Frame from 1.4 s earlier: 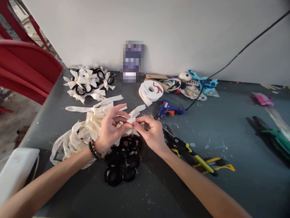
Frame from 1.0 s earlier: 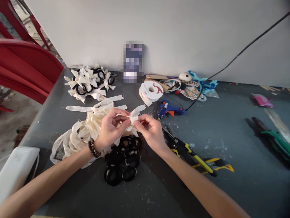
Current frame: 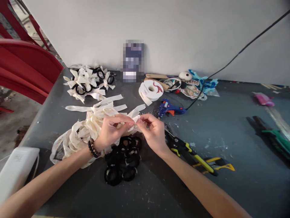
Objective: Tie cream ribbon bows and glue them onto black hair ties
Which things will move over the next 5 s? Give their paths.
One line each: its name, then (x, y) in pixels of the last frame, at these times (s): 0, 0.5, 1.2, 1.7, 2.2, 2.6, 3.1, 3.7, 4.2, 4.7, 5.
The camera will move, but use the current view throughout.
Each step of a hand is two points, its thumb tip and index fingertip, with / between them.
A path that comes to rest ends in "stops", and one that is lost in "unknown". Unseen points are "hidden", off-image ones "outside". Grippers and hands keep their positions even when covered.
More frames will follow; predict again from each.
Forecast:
cream ribbon bow: (135, 122) (133, 123) (132, 121) (132, 119) (130, 122) (130, 122) (130, 120) (126, 125) (130, 131) (134, 134) (135, 134)
blue hot glue gun: (169, 107) (169, 107) (169, 107) (169, 107) (169, 107) (169, 107) (169, 107) (169, 107) (168, 109) (168, 109) (174, 111)
left hand: (134, 124)/(134, 123) (135, 127)/(129, 127) (130, 118)/(126, 122) (133, 123)/(131, 116) (123, 110)/(130, 110) (127, 113)/(131, 109) (132, 120)/(130, 111) (118, 126)/(121, 126) (120, 128)/(125, 133) (124, 128)/(129, 134) (125, 126)/(131, 134)
right hand: (136, 120)/(136, 122) (136, 122)/(138, 125) (134, 121)/(140, 111) (136, 120)/(141, 112) (145, 116)/(140, 113) (155, 114)/(145, 111) (152, 113)/(143, 112) (135, 123)/(138, 128) (175, 114)/(172, 112) (169, 116)/(177, 112) (176, 116)/(183, 115)

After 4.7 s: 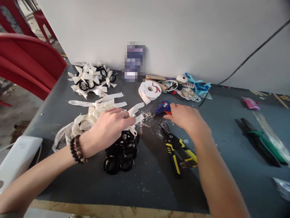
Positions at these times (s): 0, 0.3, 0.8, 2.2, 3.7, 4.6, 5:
cream ribbon bow: (133, 127) (134, 127) (139, 122) (140, 123) (138, 120) (129, 106) (127, 105)
blue hot glue gun: (165, 108) (171, 109) (169, 97) (164, 101) (168, 102) (164, 108) (164, 106)
left hand: (125, 121)/(128, 127) (125, 120)/(130, 127) (133, 128)/(135, 134) (132, 127)/(131, 130) (132, 118)/(132, 121) (125, 105)/(120, 110) (113, 104)/(117, 111)
right hand: (166, 114)/(173, 111) (172, 114)/(178, 114) (170, 105)/(172, 97) (168, 107)/(166, 99) (171, 108)/(175, 104) (164, 112)/(172, 111) (147, 123)/(144, 124)

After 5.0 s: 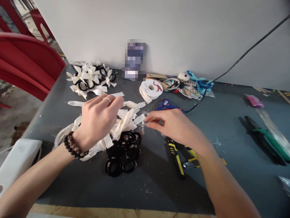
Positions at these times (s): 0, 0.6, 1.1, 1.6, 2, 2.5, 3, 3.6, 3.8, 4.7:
cream ribbon bow: (129, 105) (127, 114) (128, 111) (131, 115) (132, 117) (132, 120) (131, 122) (131, 138) (133, 140) (133, 141)
black hair tie: hidden hidden (132, 125) (140, 127) (141, 127) (144, 130) (152, 119) (142, 130) (143, 130) (143, 137)
left hand: (113, 104)/(118, 112) (115, 111)/(116, 118) (121, 110)/(115, 114) (124, 116)/(117, 118) (125, 117)/(118, 119) (126, 118)/(119, 122) (122, 116)/(117, 122) (123, 125)/(124, 137) (125, 127)/(127, 139) (130, 129)/(125, 139)
right hand: (148, 123)/(145, 124) (126, 146)/(127, 146) (135, 125)/(131, 123) (131, 131)/(138, 132) (132, 129)/(139, 135) (126, 137)/(145, 134) (145, 110)/(150, 120) (133, 134)/(133, 127) (135, 134)/(136, 130) (132, 142)/(133, 136)

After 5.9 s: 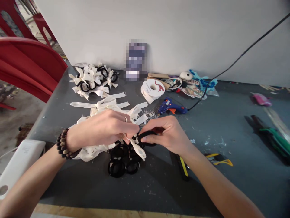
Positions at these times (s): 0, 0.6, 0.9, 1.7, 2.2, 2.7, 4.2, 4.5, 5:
cream ribbon bow: (135, 143) (136, 143) (135, 141) (134, 142) (135, 144) (136, 126) stops
black hair tie: (147, 138) (146, 136) (145, 136) (144, 138) (145, 140) (139, 119) (138, 127) stops
left hand: (129, 130)/(126, 143) (131, 131)/(127, 140) (135, 135)/(132, 138) (121, 129)/(138, 135) (124, 131)/(135, 134) (134, 122)/(135, 111) (133, 127)/(136, 113) (132, 124)/(137, 114) (135, 121)/(134, 124)
right hand: (137, 142)/(139, 137) (136, 140)/(137, 135) (134, 140)/(134, 136) (133, 142)/(135, 140) (132, 146)/(134, 143) (135, 126)/(135, 115) (137, 121)/(141, 127) stops

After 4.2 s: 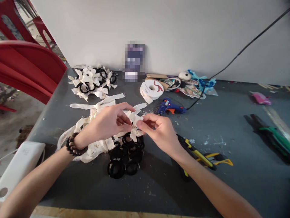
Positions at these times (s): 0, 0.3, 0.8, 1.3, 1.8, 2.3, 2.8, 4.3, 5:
cream ribbon bow: (135, 126) (135, 126) (135, 126) (135, 124) (136, 124) (139, 124) (136, 118) (136, 120) (137, 121)
black hair tie: (137, 128) (138, 128) (138, 127) (138, 126) (139, 126) (137, 123) (135, 119) hidden hidden
left hand: (132, 128)/(135, 114) (130, 125)/(136, 114) (134, 122)/(133, 124) (131, 120)/(132, 117) (135, 119)/(138, 120) (140, 124)/(136, 126) (134, 115)/(129, 106) (133, 121)/(134, 123) (140, 123)/(138, 125)
right hand: (136, 122)/(140, 128) (136, 122)/(139, 126) (135, 122)/(139, 126) (137, 121)/(139, 124) (138, 120)/(140, 124) (139, 120)/(141, 124) (142, 117)/(141, 116) (138, 122)/(144, 113) (140, 121)/(145, 110)

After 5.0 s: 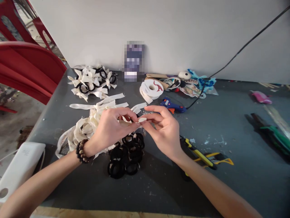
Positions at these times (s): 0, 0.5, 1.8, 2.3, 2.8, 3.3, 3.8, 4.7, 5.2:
cream ribbon bow: (137, 121) (138, 122) (137, 121) (138, 121) (137, 121) (135, 121) (134, 122) (133, 119) (123, 118)
black hair tie: hidden hidden hidden hidden hidden hidden (133, 118) (132, 115) (123, 114)
left hand: (140, 123)/(138, 125) (141, 122)/(139, 124) (138, 122)/(138, 122) (142, 123)/(135, 122) (139, 123)/(139, 114) (137, 116)/(136, 120) (131, 122)/(130, 118) (137, 123)/(131, 105) (127, 122)/(126, 106)
right hand: (140, 121)/(145, 110) (140, 119)/(145, 107) (140, 119)/(143, 107) (141, 122)/(142, 109) (139, 122)/(140, 110) (138, 122)/(142, 110) (140, 119)/(144, 108) (139, 120)/(142, 110) (146, 114)/(148, 107)

